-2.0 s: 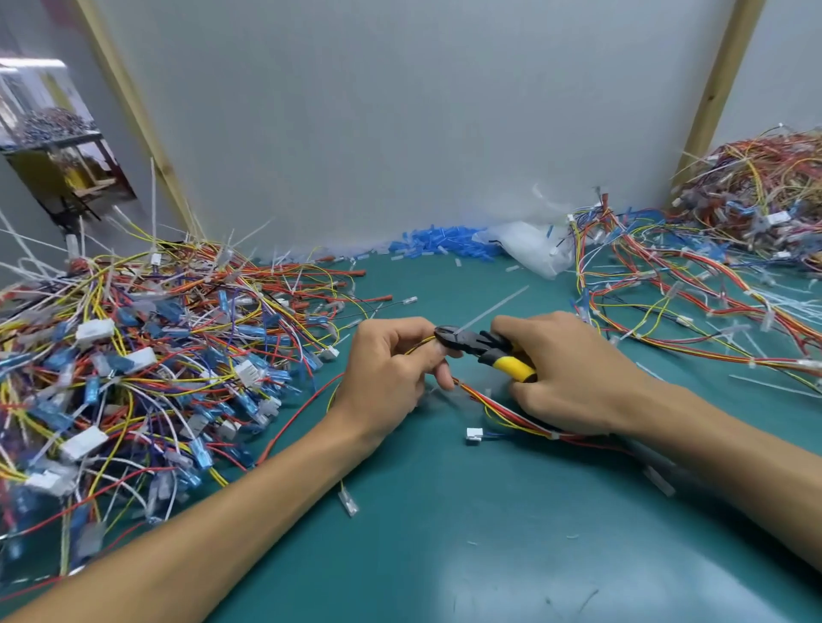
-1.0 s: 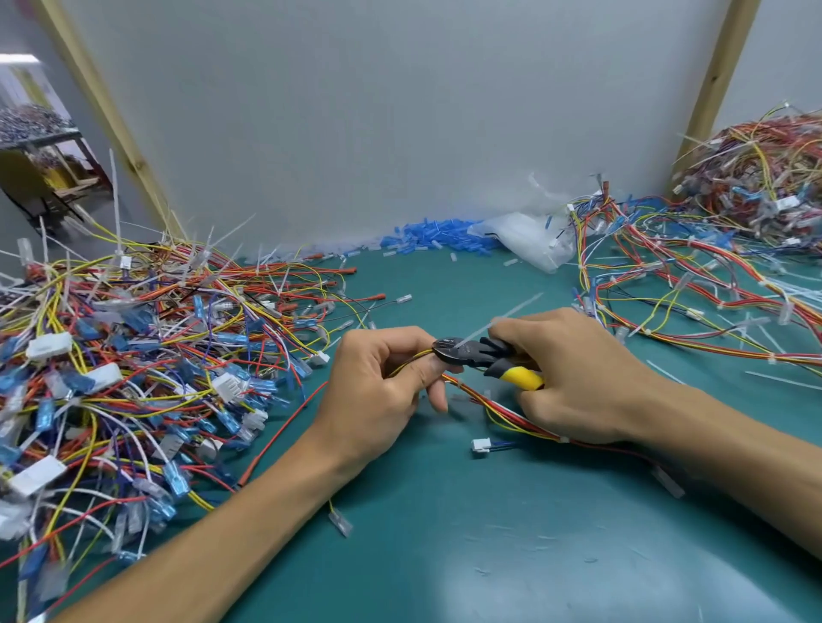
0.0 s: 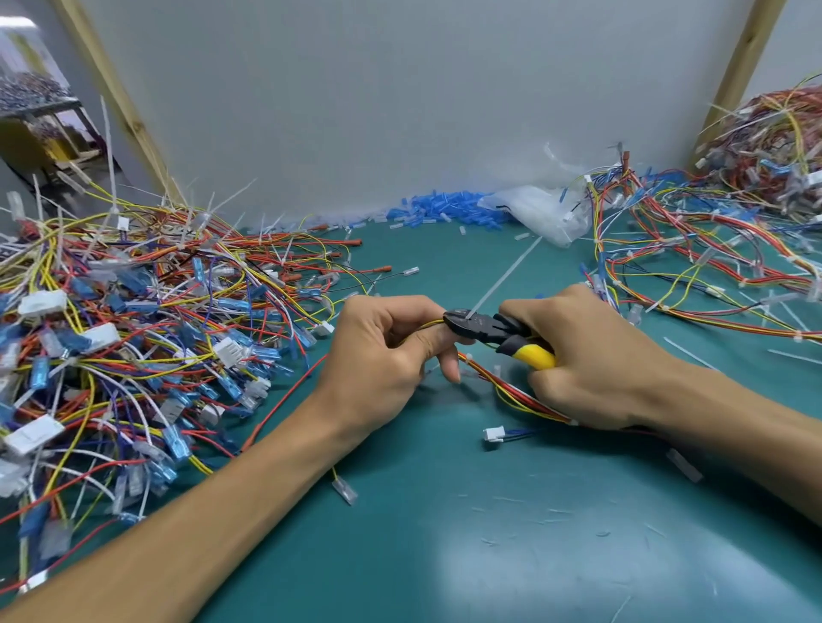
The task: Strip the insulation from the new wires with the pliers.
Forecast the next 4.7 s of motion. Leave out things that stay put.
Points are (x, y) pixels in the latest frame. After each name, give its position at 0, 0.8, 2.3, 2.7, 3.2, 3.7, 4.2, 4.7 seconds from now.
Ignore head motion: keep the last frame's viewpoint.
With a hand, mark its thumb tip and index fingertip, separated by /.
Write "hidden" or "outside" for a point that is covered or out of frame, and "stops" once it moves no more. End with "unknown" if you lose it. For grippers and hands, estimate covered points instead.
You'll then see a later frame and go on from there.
left hand: (457, 320)/(469, 336) (449, 325)/(460, 343) (439, 309)/(459, 350) (432, 301)/(449, 339) (431, 302)/(455, 338) (425, 304)/(448, 339) (434, 309)/(454, 345) (434, 305)/(465, 332)
right hand: (528, 352)/(543, 351) (532, 362)/(545, 354) (552, 362)/(558, 354) (551, 356)/(550, 338) (540, 353)/(551, 347) (540, 360)/(552, 352) (537, 363)/(545, 342) (538, 372)/(549, 358)

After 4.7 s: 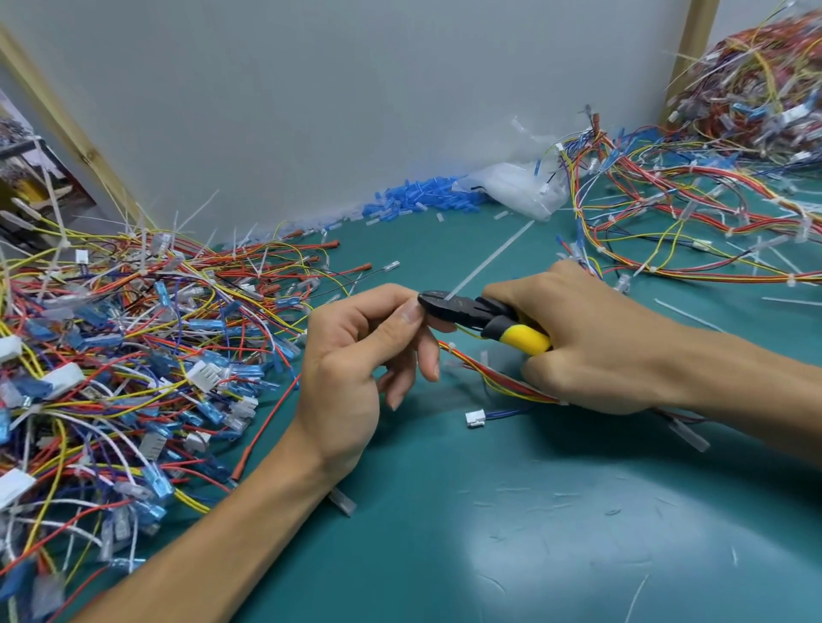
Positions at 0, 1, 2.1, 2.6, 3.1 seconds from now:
yellow-handled cutting pliers: (489, 321) (491, 325) (501, 312) (496, 326) (569, 212)
multicolored wire bundle with zip ties: (507, 385) (510, 390) (520, 379) (531, 406) (544, 407)
left hand: (411, 298)/(447, 322) (434, 322)/(449, 323) (421, 301)/(437, 320) (413, 301)/(430, 319) (386, 275)/(411, 289)
right hand: (528, 353)/(537, 337) (537, 358)/(552, 332) (549, 338)/(552, 316) (553, 350)/(554, 333) (554, 274)/(543, 238)

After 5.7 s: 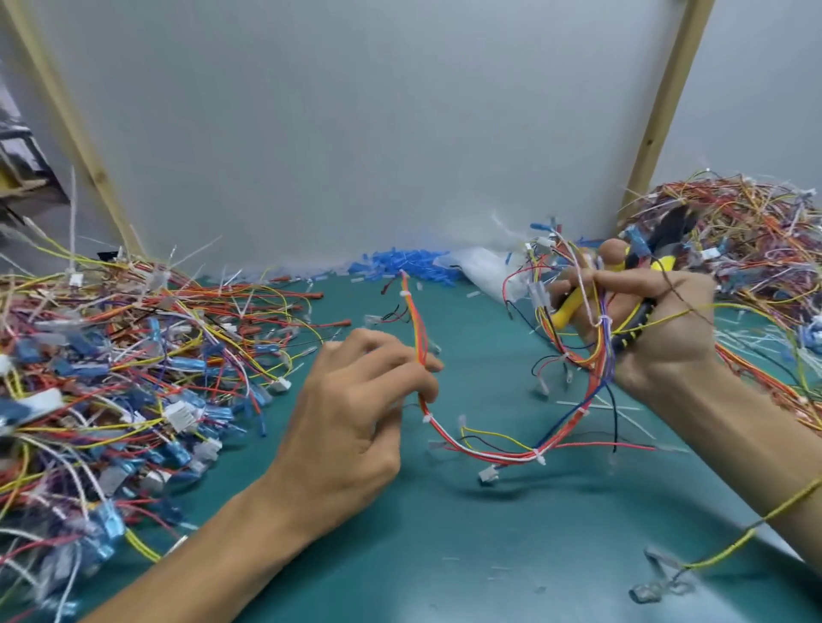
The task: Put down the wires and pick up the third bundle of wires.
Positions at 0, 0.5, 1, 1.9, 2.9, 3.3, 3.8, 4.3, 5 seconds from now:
yellow-handled cutting pliers: (649, 272) (589, 214) (549, 175) (487, 329) (484, 333) (484, 334) (480, 338) (479, 338) (525, 318)
multicolored wire bundle with zip ties: (565, 424) (604, 185) hidden hidden hidden hidden hidden hidden hidden
multicolored wire bundle with zip ties: hidden hidden hidden hidden hidden hidden (146, 280) (224, 220) (471, 334)
left hand: (383, 406)/(427, 395) (414, 300)/(419, 298) unknown

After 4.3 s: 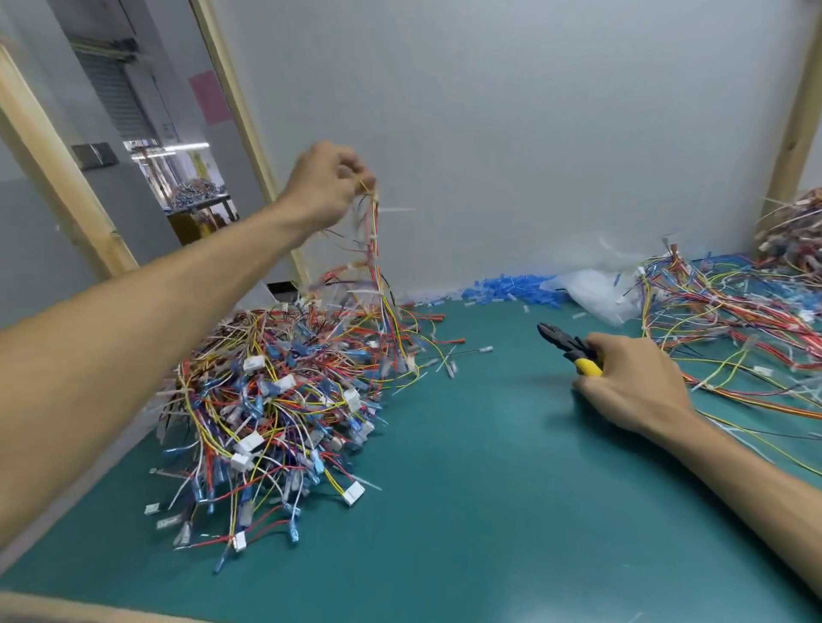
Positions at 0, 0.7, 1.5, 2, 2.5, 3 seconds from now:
yellow-handled cutting pliers: (579, 356) (618, 338) (688, 322) (620, 353) (680, 333) (738, 334)
multicolored wire bundle with zip ties: (376, 267) (563, 351) (573, 349) (536, 361) (618, 390) (662, 359)
left hand: (355, 175)/(364, 176) (517, 389)/(565, 354) (401, 380)/(394, 380) (390, 374)/(390, 379) (364, 385)/(414, 378) (438, 320)/(450, 272)
right hand: (584, 373)/(600, 372) (566, 335)/(573, 339) (648, 317)/(645, 315) (584, 333)/(585, 337) (643, 306)/(643, 302) (738, 281)/(747, 271)

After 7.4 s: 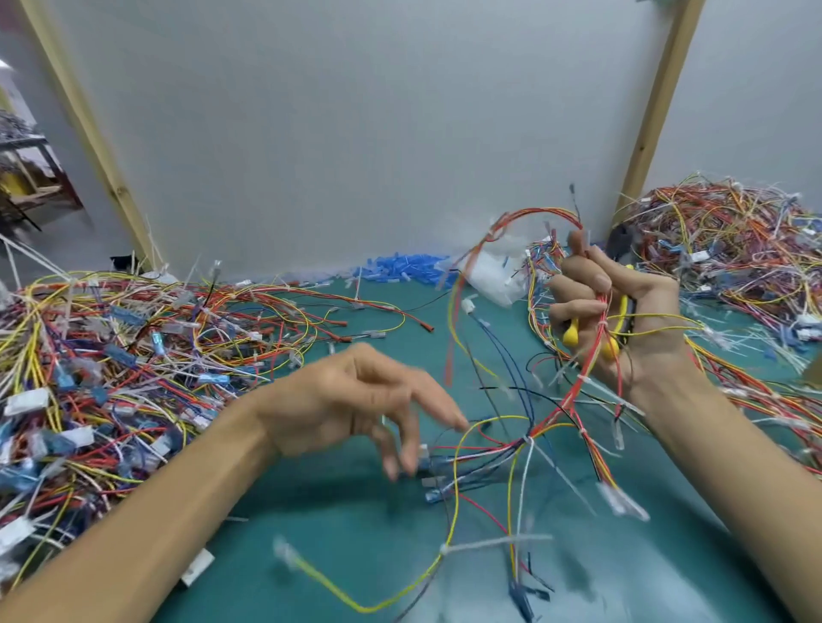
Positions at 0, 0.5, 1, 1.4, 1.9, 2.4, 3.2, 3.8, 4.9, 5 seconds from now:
yellow-handled cutting pliers: hidden hidden (570, 291) (495, 370) (546, 311) (560, 303) (542, 308) (495, 377) (494, 338) (506, 332)
multicolored wire bundle with zip ties: hidden hidden (544, 417) (533, 455) (518, 436) (451, 375) (470, 426) (508, 485) (493, 462) (495, 465)
left hand: (424, 407)/(457, 426) (454, 480)/(495, 438) (434, 429)/(447, 426) (392, 333)/(402, 325) (454, 417)/(462, 412) (425, 372)/(418, 373) (440, 370)/(434, 425) (404, 346)/(403, 328) (376, 336)/(388, 320) (374, 338)/(385, 313)

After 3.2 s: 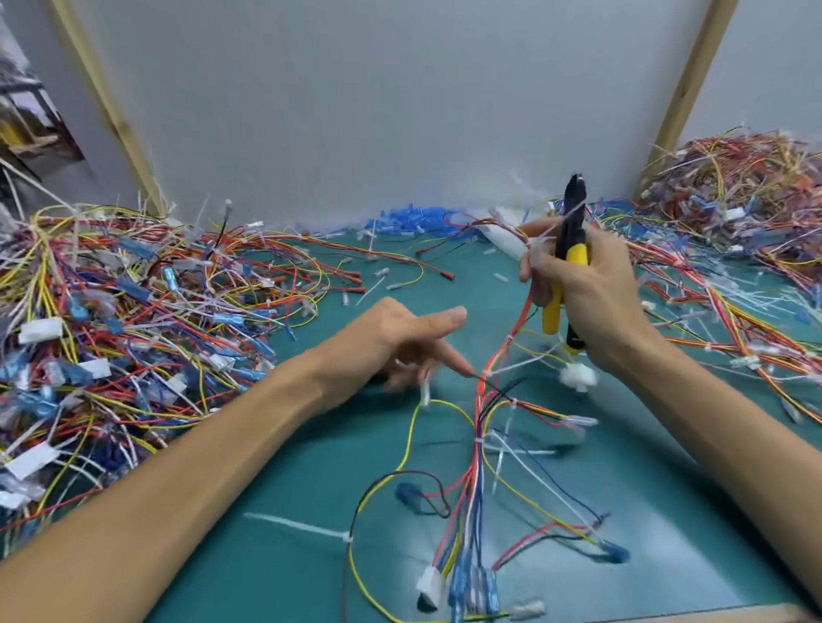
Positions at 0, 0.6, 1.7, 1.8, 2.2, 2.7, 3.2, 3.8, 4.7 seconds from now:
yellow-handled cutting pliers: (570, 257) (520, 325) (516, 288) (530, 282) (516, 286) (598, 247) (612, 247) (603, 249) (562, 258)
multicolored wire bundle with zip ties: (488, 375) (528, 432) (510, 411) (511, 415) (529, 422) (502, 388) (472, 286) (456, 274) (480, 404)
left hand: (462, 316)/(452, 374) (424, 292)/(422, 275) (394, 284)/(407, 266) (391, 286)/(402, 261) (413, 293)/(415, 257) (453, 431)/(492, 398) (418, 299)/(441, 272) (436, 292)/(434, 298) (459, 363)/(458, 314)
right hand: (529, 255)/(524, 240) (476, 352)/(466, 349) (471, 309)/(495, 299) (474, 298)/(504, 289) (475, 288)/(482, 316) (559, 243)/(556, 250) (581, 234)/(582, 237) (570, 236)/(574, 238) (515, 262)/(507, 251)

